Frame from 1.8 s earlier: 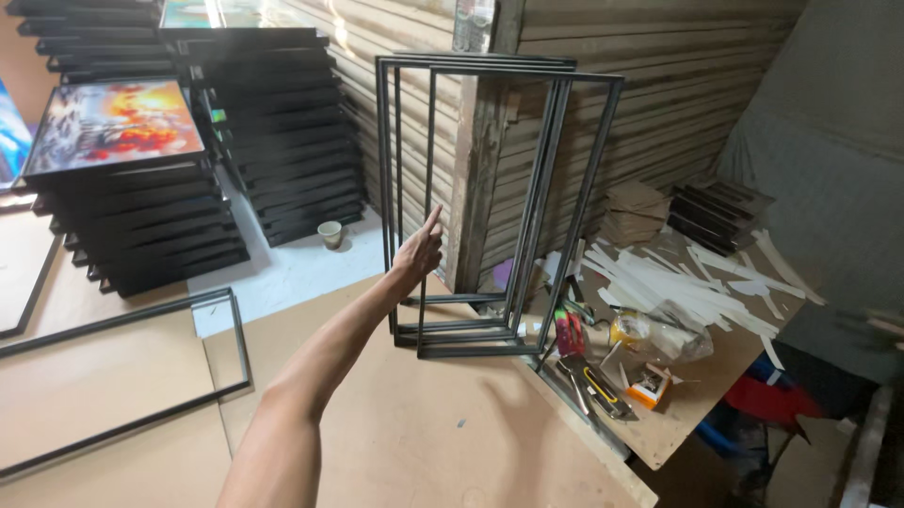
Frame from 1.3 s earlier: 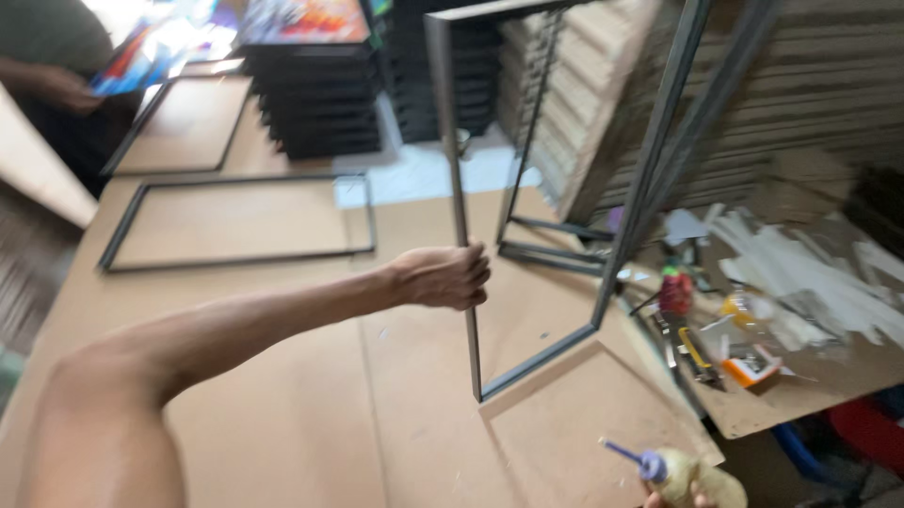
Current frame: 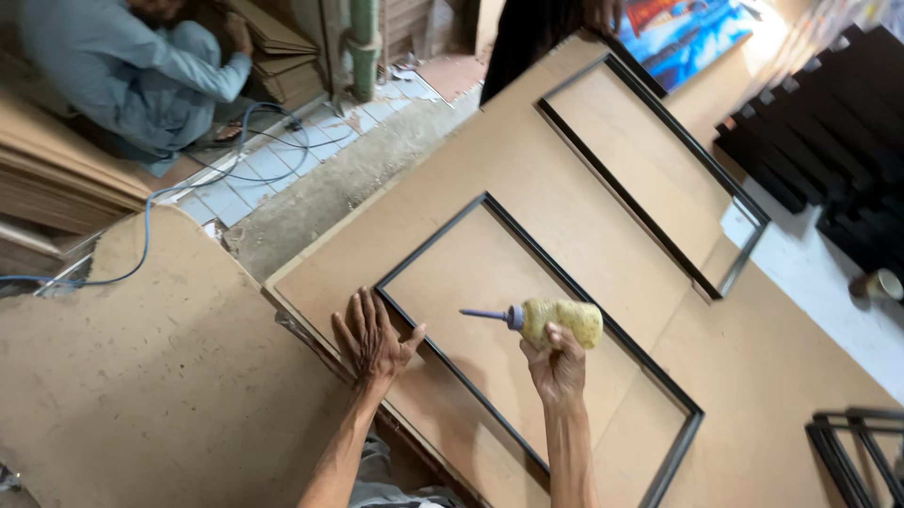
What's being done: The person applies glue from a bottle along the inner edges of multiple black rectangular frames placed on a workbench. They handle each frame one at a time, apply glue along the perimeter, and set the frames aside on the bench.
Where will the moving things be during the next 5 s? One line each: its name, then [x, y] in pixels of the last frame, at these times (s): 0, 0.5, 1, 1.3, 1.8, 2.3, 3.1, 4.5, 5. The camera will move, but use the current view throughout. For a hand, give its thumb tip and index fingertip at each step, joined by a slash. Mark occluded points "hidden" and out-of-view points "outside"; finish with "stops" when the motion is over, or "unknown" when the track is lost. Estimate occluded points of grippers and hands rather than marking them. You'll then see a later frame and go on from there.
yellowish glue bottle with purple nozzle: [554, 323] [567, 331] [514, 286] [484, 286] [461, 292] [472, 287] [533, 209] [674, 423] outside
black rectangular frame: [537, 360] [530, 343] [511, 340] [506, 330] [501, 328] [500, 323] [501, 322] [516, 345] [512, 342]
left hand: [428, 324]/[370, 285] [423, 326]/[365, 280] [423, 332]/[364, 281] [428, 339]/[367, 293] [432, 345]/[369, 295] [426, 348]/[366, 300] [418, 351]/[362, 303] [409, 332]/[352, 277] unknown
right hand: [553, 327]/[558, 328] [562, 335]/[562, 326] [506, 301]/[509, 282] [474, 297]/[481, 272] [449, 304]/[458, 276] [458, 297]/[470, 270] [514, 211]/[528, 197] [660, 416]/[687, 405] outside

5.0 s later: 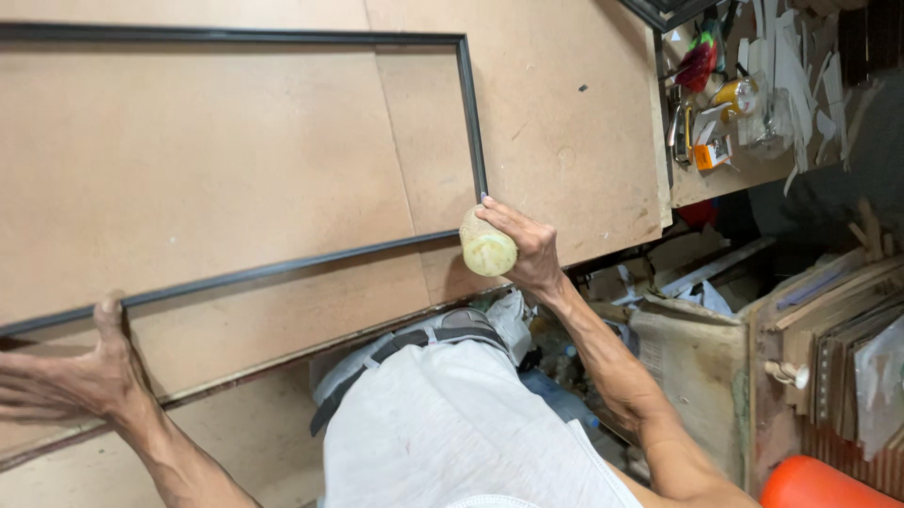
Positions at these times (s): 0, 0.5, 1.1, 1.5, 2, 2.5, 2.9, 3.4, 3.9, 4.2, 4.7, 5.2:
yellowish glue bottle with purple nozzle: [487, 243] [472, 202] outside [71, 215] [404, 183] [646, 156] [667, 215] [684, 262] [709, 283] [725, 262] [636, 80] [179, 86]
black rectangular frame: [227, 167] [228, 163] [261, 146] [271, 133] [249, 137] [218, 153] [152, 8] outside stops
black rectangular frame: hidden hidden hidden hidden hidden hidden outside outside outside outside [285, 132] [276, 146]
right hand: [477, 246]/[481, 208] [462, 222]/[460, 194] [2, 245]/outside [73, 237]/[43, 205] [398, 208]/[392, 169] [632, 166]/[638, 151] [665, 214]/[665, 218] [684, 260]/[687, 246] [713, 280]/[711, 267] [724, 265]/[720, 250] [635, 69]/[637, 40] [176, 123]/[134, 60]

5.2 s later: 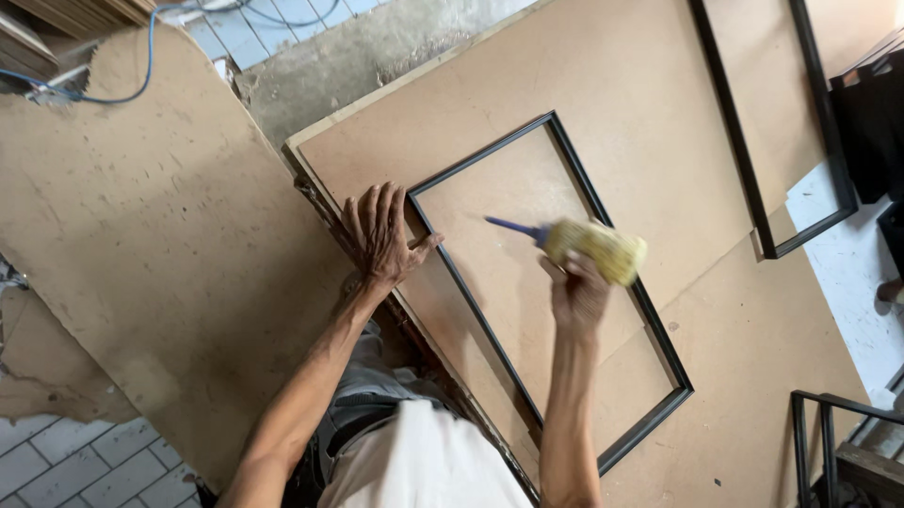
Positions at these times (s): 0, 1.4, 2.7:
yellowish glue bottle with purple nozzle: [590, 250] [564, 199] [649, 330]
black rectangular frame: [551, 296] [532, 286] [522, 284]
left hand: [448, 232]/[401, 177] [436, 253]/[395, 207] [426, 234]/[386, 178]
right hand: [571, 256]/[588, 223] [550, 202]/[564, 184] [624, 314]/[666, 311]

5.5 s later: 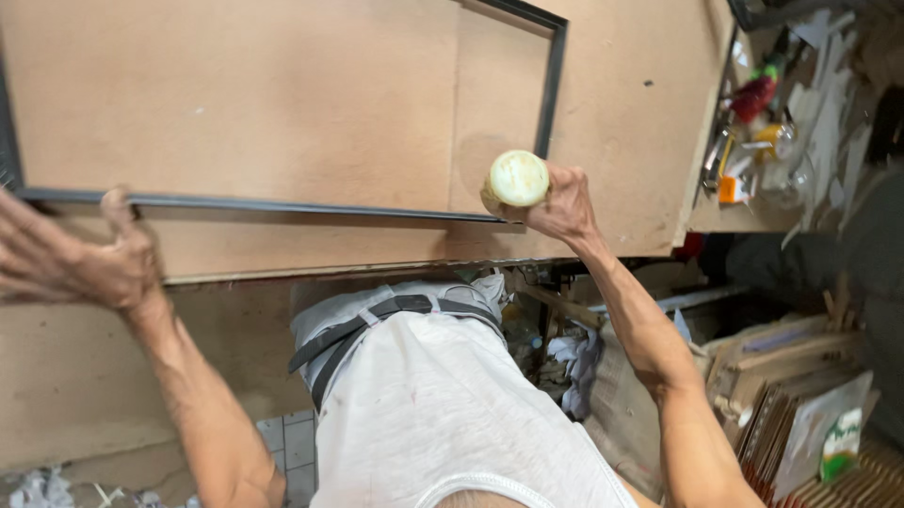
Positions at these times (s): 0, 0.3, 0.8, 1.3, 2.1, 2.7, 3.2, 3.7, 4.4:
yellowish glue bottle with purple nozzle: [514, 185] [354, 130] outside [356, 152] [649, 224] [640, 196] [646, 184] [653, 195] [739, 225]
black rectangular frame: [275, 92] [301, 91] [306, 70] [323, 98] [294, 80] outside stops
black rectangular frame: outside outside outside outside outside outside outside outside [216, 25]
left hand: [125, 190]/outside [172, 185]/outside [203, 194]/outside [188, 204]/outside [352, 224]/[328, 141] [417, 64]/outside outside unknown
right hand: [501, 200]/[506, 172] [350, 161]/[343, 117] [4, 117]/[8, 42] [341, 176]/[344, 136] [641, 228]/[642, 224] [638, 197]/[639, 195] [655, 187]/[644, 166] [670, 202]/[658, 185] [737, 244]/[732, 213]

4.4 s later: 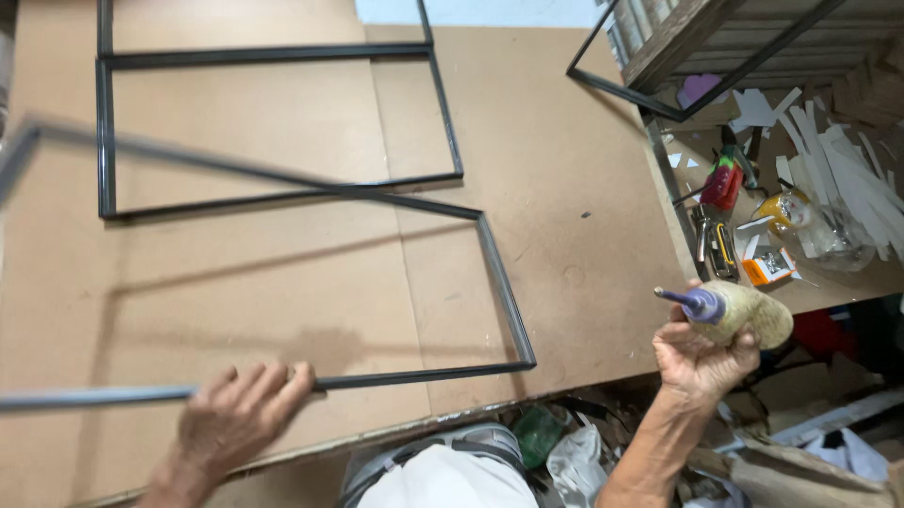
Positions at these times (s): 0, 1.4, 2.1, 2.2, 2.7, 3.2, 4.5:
yellowish glue bottle with purple nozzle: [739, 313] [202, 326] [189, 353] [186, 355] [190, 294] [165, 211] [429, 212]
black rectangular frame: [254, 289] [306, 310] [311, 306] [310, 306] [305, 307] [311, 310] [293, 317]
left hand: [304, 392]/[301, 368] [176, 413]/[109, 439] [189, 414]/[133, 436] [192, 416]/[135, 437] [193, 420]/[135, 442] [197, 423]/[139, 444] [162, 428]/[79, 453]
right hand: [747, 334]/[725, 303] [201, 350]/[187, 315] [186, 382]/[171, 339] [183, 383]/[168, 340] [190, 317]/[174, 285] [161, 226]/[146, 202] [407, 226]/[418, 194]

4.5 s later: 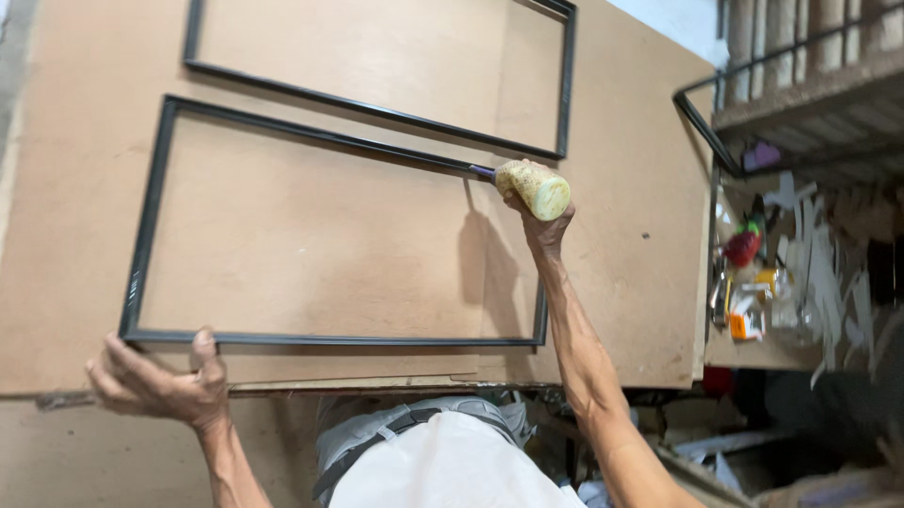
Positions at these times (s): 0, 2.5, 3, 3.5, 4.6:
yellowish glue bottle with purple nozzle: [533, 188] [495, 310] [361, 295] [187, 273] [468, 299]
black rectangular frame: [346, 240] [324, 268] [330, 261] [310, 243] [356, 242]
left hand: [200, 322]/[93, 324] [196, 333]/[90, 344] [172, 341]/[107, 332] [184, 350]/[126, 343] [154, 350]/[74, 336]
right hand: [504, 192]/[528, 165] [490, 333]/[486, 306] [368, 309]/[350, 290] [192, 311]/[178, 268] [455, 315]/[460, 294]

